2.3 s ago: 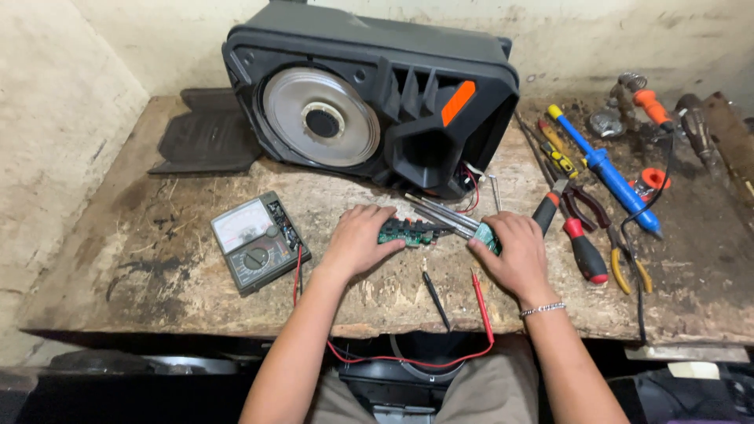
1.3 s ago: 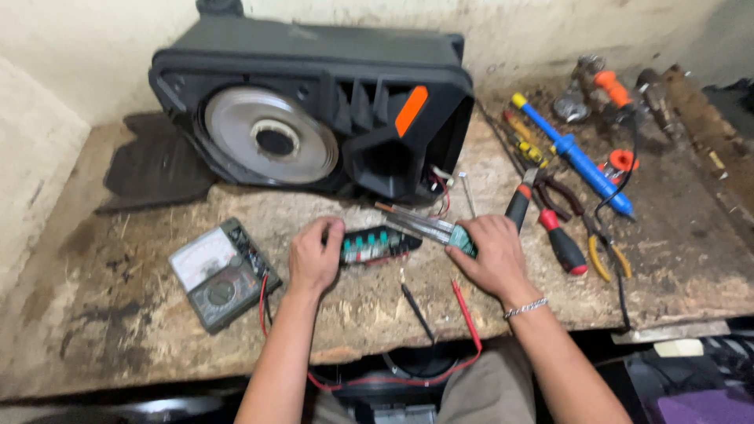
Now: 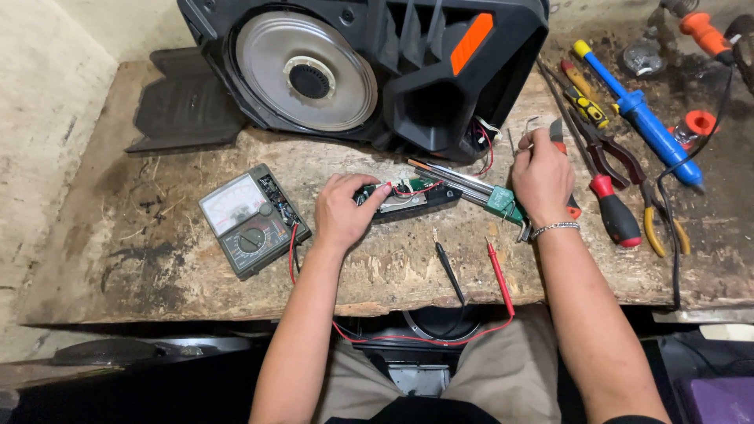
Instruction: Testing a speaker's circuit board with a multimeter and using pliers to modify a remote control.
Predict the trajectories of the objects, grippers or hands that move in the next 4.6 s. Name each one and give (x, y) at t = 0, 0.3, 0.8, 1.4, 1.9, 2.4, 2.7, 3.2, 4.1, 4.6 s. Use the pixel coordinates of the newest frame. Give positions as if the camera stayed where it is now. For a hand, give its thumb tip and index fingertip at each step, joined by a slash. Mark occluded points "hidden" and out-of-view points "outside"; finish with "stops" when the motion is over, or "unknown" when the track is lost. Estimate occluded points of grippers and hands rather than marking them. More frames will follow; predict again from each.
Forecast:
black control panel with circuit board: (408, 197) (408, 201) (408, 201) (408, 202) (409, 201) (405, 203) (408, 203) (411, 217) (400, 202) (404, 195)
small thin hex key: (528, 126) (524, 140) (547, 122) (542, 115) (538, 110) (531, 122) (526, 129) (536, 111) (559, 100) (521, 131)
small orange and black knob: hidden hidden hidden hidden hidden hidden hidden hidden (378, 219) (373, 205)
left hand: (386, 189)/(378, 185) (391, 193)/(379, 187) (391, 196)/(380, 185) (391, 196)/(380, 187) (393, 197)/(382, 187) (391, 196)/(379, 187) (399, 237)/(377, 184) (373, 221)/(361, 195) (358, 200)/(353, 193) (367, 213)/(343, 172)
right hand: (528, 154)/(525, 149) (530, 144)/(525, 130) (549, 128)/(546, 124) (515, 161)/(523, 139) (536, 131)/(561, 97) (556, 138)/(555, 120) (543, 133)/(552, 127) (558, 135)/(549, 128) (547, 134)/(551, 126) (510, 153)/(516, 145)

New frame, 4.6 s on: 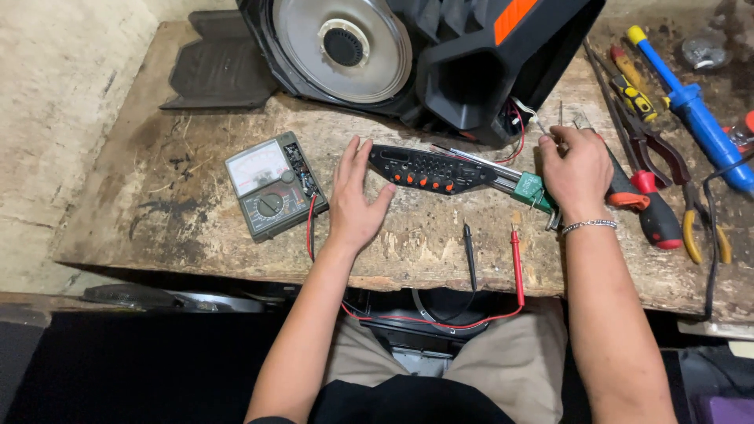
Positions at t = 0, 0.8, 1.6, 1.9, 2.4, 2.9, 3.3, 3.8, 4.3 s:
black control panel with circuit board: (430, 171) (426, 179) (444, 176) (415, 184) (423, 190) (419, 195) (414, 193) (408, 199) (412, 192)
small orange and black knob: (423, 183) (425, 191) (440, 198) (429, 181) hidden hidden hidden hidden hidden
small orange and black knob: (410, 180) (411, 191) (432, 205) (425, 196) (426, 201) (426, 206) (426, 210) hidden hidden
small orange and black knob: (397, 178) (398, 193) (422, 215) (422, 211) (421, 216) (421, 221) (420, 225) hidden hidden
left hand: (390, 186)/(370, 141) (385, 176)/(378, 163) (446, 182)/(428, 168) (427, 155)/(413, 138) (450, 163)/(442, 154) (452, 164)/(444, 153) (436, 161)/(436, 159) (431, 165)/(431, 163) (428, 152)/(425, 151)
right hand: (545, 139)/(553, 132) (653, 121)/(641, 117) (539, 140)/(532, 144) (436, 153)/(447, 164) (443, 167)/(447, 173) (445, 168)/(449, 184) (435, 170)/(446, 185) (430, 171)/(446, 184) (431, 175)/(441, 191)

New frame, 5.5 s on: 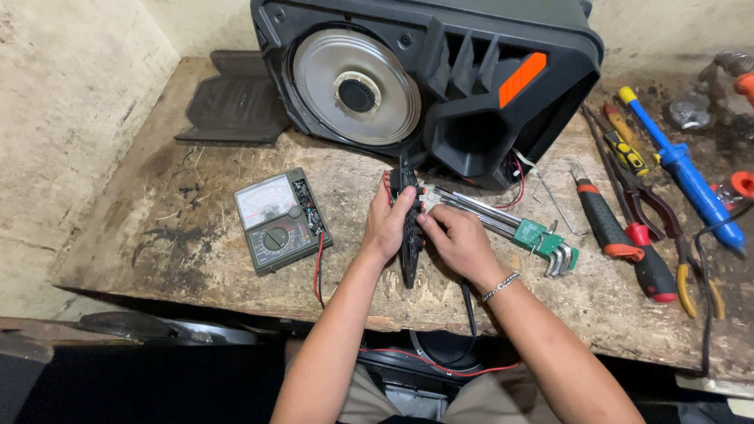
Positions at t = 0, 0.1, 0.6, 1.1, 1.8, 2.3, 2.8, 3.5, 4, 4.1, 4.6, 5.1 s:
left hand: (411, 187)/(410, 179) (406, 186)/(406, 177) (412, 192)/(409, 180) (399, 184)/(401, 171) (387, 178)/(393, 168) (430, 195)/(432, 199) (433, 206)/(431, 205) (424, 188)/(426, 188) (407, 180)/(415, 179) (408, 180)/(417, 179) (415, 180)/(420, 179) (422, 185)/(426, 183)
right hand: (423, 218)/(428, 229) (420, 218)/(425, 222) (421, 215)/(426, 220) (416, 225)/(423, 231) (411, 231)/(421, 242) (429, 208)/(437, 222) (429, 216)/(443, 228) (417, 213)/(430, 221) (461, 202)/(467, 223) (459, 198)/(451, 219) (420, 214)/(428, 233) (421, 222)/(428, 236)

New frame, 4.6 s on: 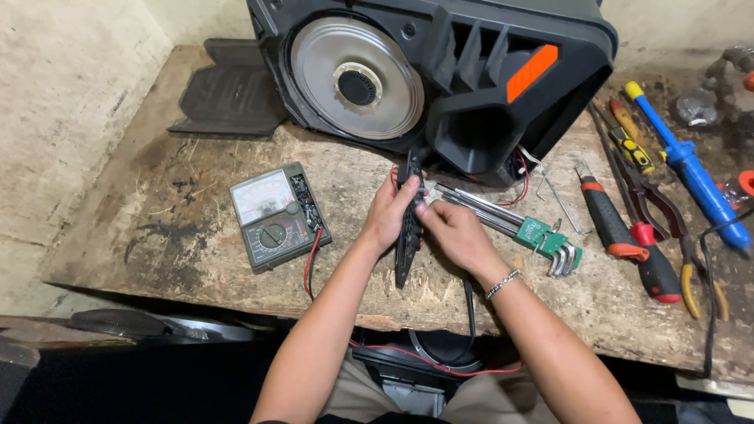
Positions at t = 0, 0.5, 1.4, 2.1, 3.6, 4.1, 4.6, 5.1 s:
black control panel with circuit board: (409, 219) (408, 222) (412, 226) (398, 215) (404, 217) (390, 207) (394, 207) (396, 210)
small orange and black knob: hidden hidden hidden (411, 244) hidden (411, 232) stops
left hand: (416, 177)/(421, 176) (423, 183)/(428, 180) (428, 187)/(434, 187) (401, 175)/(413, 175) (414, 180)/(419, 172) (387, 168)/(400, 163) (388, 171)/(395, 161) (395, 172)/(401, 164)
right hand: (421, 213)/(429, 231) (422, 220)/(429, 234) (424, 225)/(434, 239) (439, 214)/(451, 230) (416, 226)/(430, 239) (462, 196)/(457, 226) (423, 219)/(427, 236) (413, 229)/(422, 242)

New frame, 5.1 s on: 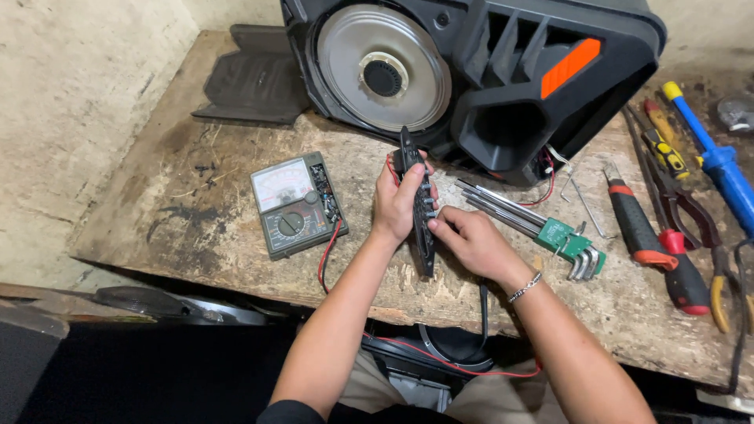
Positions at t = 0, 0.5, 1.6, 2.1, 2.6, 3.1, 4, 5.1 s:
black control panel with circuit board: (418, 203) (421, 201) (330, 148) (357, 151) (404, 186) (425, 199) stops
long-nose pliers with dark red handles: (672, 192) (672, 192) (672, 192) (672, 192) (672, 192) (668, 193) (502, 246) (483, 209)
left hand: (419, 164)/(425, 156) (422, 161)/(414, 142) (346, 158)/(335, 140) (332, 149)/(378, 144) (409, 178)/(434, 153) (408, 161)/(448, 175) (404, 168)/(432, 165) (422, 169)/(439, 164)
right hand: (434, 222)/(442, 236) (434, 226)/(443, 239) (394, 197)/(405, 191) (420, 181)/(413, 150) (607, 222)/(627, 199) (669, 209)/(688, 196) (520, 266)/(499, 261) (496, 250)/(498, 230)

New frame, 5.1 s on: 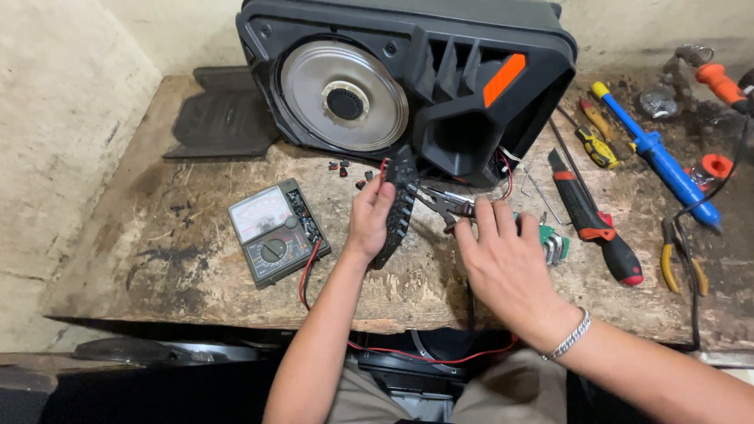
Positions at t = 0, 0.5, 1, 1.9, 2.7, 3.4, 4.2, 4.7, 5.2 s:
long-nose pliers with dark red handles: (449, 207) (438, 218) (442, 213) (443, 217) (437, 214) (448, 222) (444, 212) (441, 212) (496, 225)
left hand: (392, 181)/(408, 175) (372, 185)/(392, 187) (383, 188)/(397, 177) (379, 190)/(396, 174) (369, 194)/(387, 184) (381, 185)/(390, 161) (381, 188)/(395, 172) (381, 189)/(391, 174) (376, 180)/(391, 162)
right hand: (469, 245)/(467, 227) (469, 229)/(453, 244) (472, 221)/(462, 238) (460, 242)/(461, 242) (470, 223)/(451, 242) (453, 254)/(460, 243) (469, 224)/(454, 239) (470, 220)/(453, 238) (482, 238)/(489, 221)

